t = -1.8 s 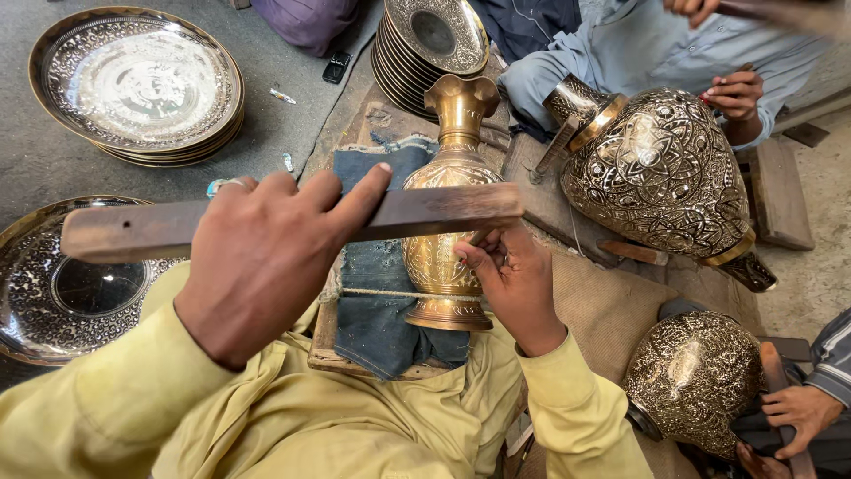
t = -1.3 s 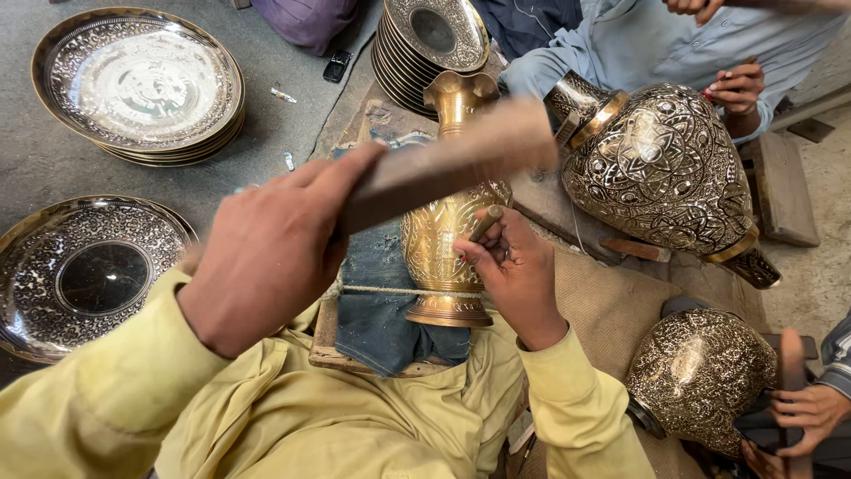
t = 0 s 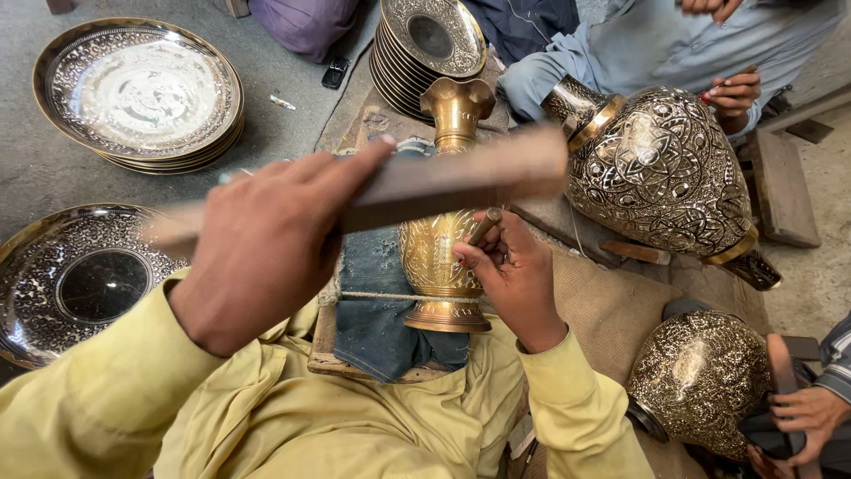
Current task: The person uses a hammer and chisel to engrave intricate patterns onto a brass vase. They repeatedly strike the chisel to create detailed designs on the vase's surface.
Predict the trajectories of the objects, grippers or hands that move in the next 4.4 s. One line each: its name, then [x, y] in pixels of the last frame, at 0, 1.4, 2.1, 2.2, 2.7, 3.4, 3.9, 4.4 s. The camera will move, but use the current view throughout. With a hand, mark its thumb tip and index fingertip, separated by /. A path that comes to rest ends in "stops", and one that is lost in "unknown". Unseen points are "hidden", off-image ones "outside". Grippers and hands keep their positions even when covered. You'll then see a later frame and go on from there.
long wooden striking stick: [359, 197] [237, 227] [369, 206] [291, 222] [380, 205] [284, 237] [338, 232] [295, 218]
small metal chisel: [479, 230] [483, 234] [481, 235] [477, 240] [478, 235] [474, 242] [489, 232] [504, 222]
left hand: [334, 214]/[379, 146] [294, 223]/[324, 167] [346, 231]/[375, 150] [322, 224]/[374, 164] [347, 237]/[379, 150] [319, 235]/[367, 175] [333, 247]/[387, 179] [295, 230]/[326, 154]
right hand: [459, 245]/[474, 219] [465, 251]/[478, 218] [464, 249]/[476, 223] [461, 248]/[474, 230] [462, 252]/[473, 225] [458, 259]/[473, 236] [464, 254]/[470, 237] [483, 236]/[496, 204]

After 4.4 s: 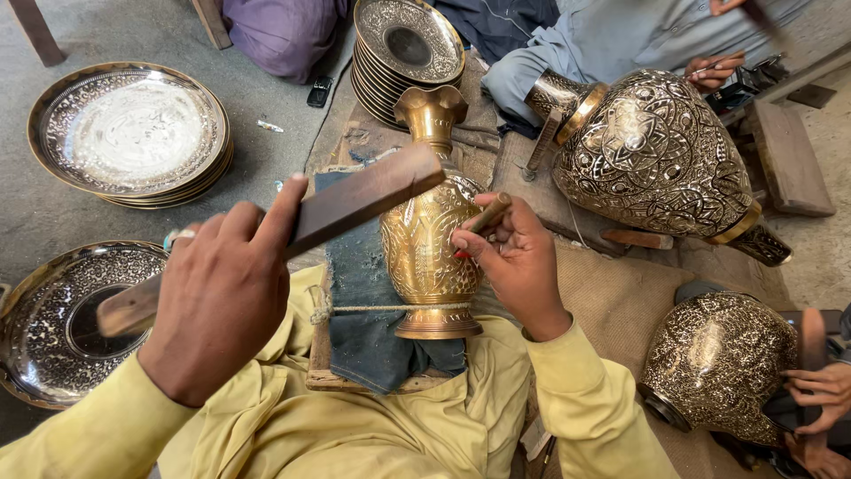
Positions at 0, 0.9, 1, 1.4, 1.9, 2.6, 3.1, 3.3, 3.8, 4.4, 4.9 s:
long wooden striking stick: [273, 239] [276, 216] [336, 188] [338, 197] [289, 225] [284, 225] [313, 190] [326, 191] [287, 202] [289, 204] [270, 210]
small metal chisel: [484, 220] [457, 229] [459, 223] [458, 224] [459, 230] [462, 227] [464, 219] [461, 222] stops
left hand: [275, 251]/[296, 174] [287, 212]/[326, 163] [310, 220]/[330, 148] [313, 226]/[338, 150] [290, 227]/[340, 164] [290, 229]/[337, 167] [307, 200]/[348, 158] [324, 190]/[354, 138] [303, 207]/[357, 149] [295, 206]/[346, 150] [297, 206]/[347, 152]
right hand: [464, 236]/[475, 202] [441, 243]/[452, 217] [442, 241]/[456, 217] [441, 241]/[454, 212] [441, 243]/[463, 229] [444, 247]/[459, 224] [444, 237]/[457, 207] [441, 240]/[459, 212] [443, 241]/[461, 227] [442, 242]/[460, 213] [444, 241]/[457, 216]

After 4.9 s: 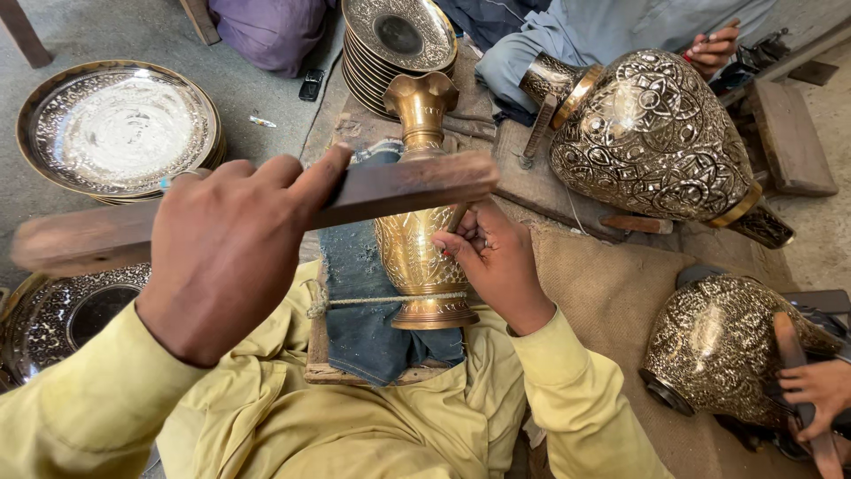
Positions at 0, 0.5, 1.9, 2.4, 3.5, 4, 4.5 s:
long wooden striking stick: [257, 210] [339, 198] [317, 192] [365, 186] [286, 239] [240, 226] [304, 217]
small metal chisel: [455, 220] [457, 216] [472, 230] [472, 230] [514, 219] [468, 231] [463, 236]
left hand: [283, 205]/[332, 149] [314, 215]/[347, 142] [314, 199]/[346, 134] [338, 204]/[381, 126] [292, 248]/[325, 177] [292, 217]/[321, 176] [302, 226]/[355, 158]
right hand: [437, 234]/[450, 209] [439, 236]/[453, 210] [451, 246]/[466, 215] [452, 244]/[466, 217] [490, 229]/[509, 203] [450, 245]/[458, 215] [444, 245]/[457, 231]

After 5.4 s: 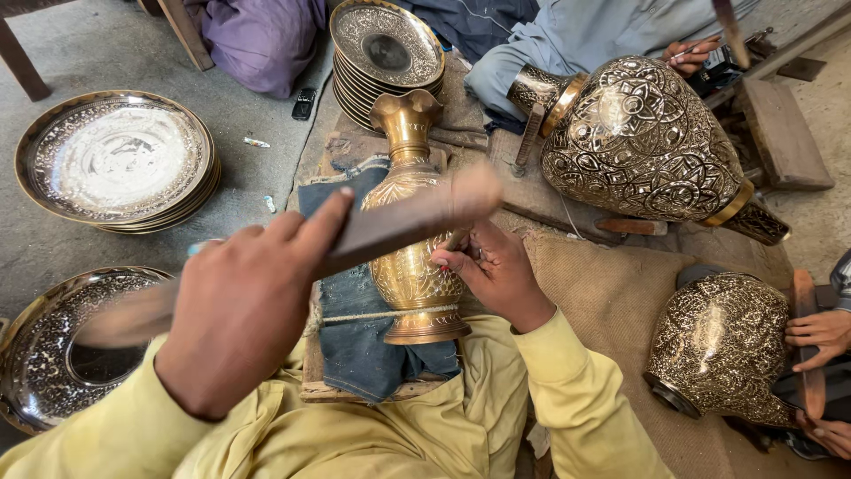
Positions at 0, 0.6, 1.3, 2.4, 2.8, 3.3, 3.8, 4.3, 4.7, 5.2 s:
long wooden striking stick: [295, 257] [294, 249] [269, 172] [244, 168] [304, 168] [241, 180] [339, 167] [249, 207] [270, 201] [255, 202]
small metal chisel: [455, 242] [456, 228] [458, 212] [453, 216] [454, 215] [453, 216] stops
left hand: [292, 259]/[334, 185] [303, 251]/[336, 198] [311, 163]/[338, 141] [310, 165]/[324, 157] [304, 172]/[334, 141] [306, 176]/[340, 135] [327, 189]/[347, 131] [307, 194]/[330, 164] [296, 197]/[338, 152] [303, 194]/[344, 148]
right hand: [444, 256]/[444, 230] [436, 263]/[438, 246] [437, 228]/[452, 196] [432, 232]/[446, 208] [435, 233]/[450, 199] [431, 231]/[444, 206] [432, 236]/[446, 211] [428, 238]/[447, 227] [428, 239]/[442, 209] [429, 240]/[441, 212]

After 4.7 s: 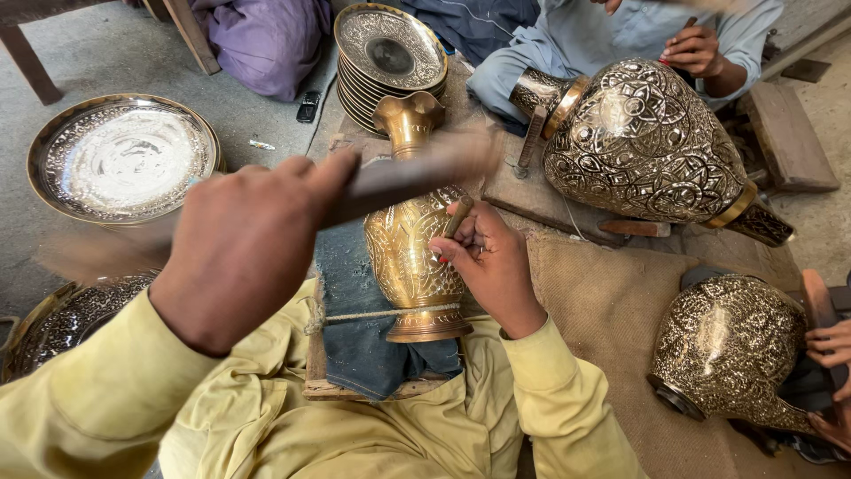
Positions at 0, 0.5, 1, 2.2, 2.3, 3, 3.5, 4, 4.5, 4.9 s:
long wooden striking stick: [275, 205] [261, 207] [334, 188] [349, 164] [257, 212] [263, 210] [305, 203] [358, 182] [276, 218] [276, 224]
left hand: [301, 201]/[342, 156] [307, 199]/[348, 152] [334, 201]/[363, 130] [332, 202]/[350, 125] [315, 203]/[354, 157] [306, 201]/[341, 162] [321, 207]/[361, 155] [339, 217]/[358, 140] [315, 215]/[354, 166] [318, 219]/[353, 165]
right hand: [433, 241]/[446, 212] [433, 243]/[445, 214] [436, 243]/[449, 213] [439, 244]/[450, 215] [437, 246]/[447, 221] [434, 244]/[455, 239] [441, 244]/[451, 216] [445, 246]/[451, 218] [440, 246]/[447, 226] [444, 247]/[451, 230]

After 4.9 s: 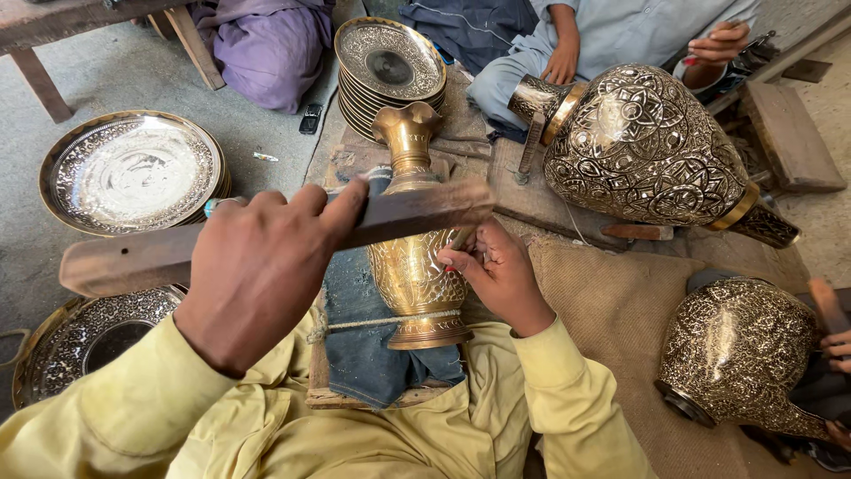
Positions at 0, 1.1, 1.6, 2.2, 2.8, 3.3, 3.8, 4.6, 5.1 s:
long wooden striking stick: [277, 236] [269, 215] [322, 172] [313, 166] [263, 191] [283, 180] [293, 167] [257, 196] [258, 192]
small metal chisel: [459, 242] [442, 211] [442, 213] [444, 212] [443, 213] stops
left hand: [318, 229]/[350, 176] [294, 202]/[322, 167] [300, 192]/[327, 158] [306, 189]/[325, 129] [291, 193]/[319, 165] [292, 186]/[325, 150] [300, 176]/[331, 122] [299, 183]/[313, 169] [302, 186]/[319, 167]
right hand: [444, 254]/[450, 236] [423, 232]/[434, 201] [422, 231]/[436, 207] [424, 229]/[435, 205] [425, 231]/[437, 209] [425, 232]/[438, 210] stops

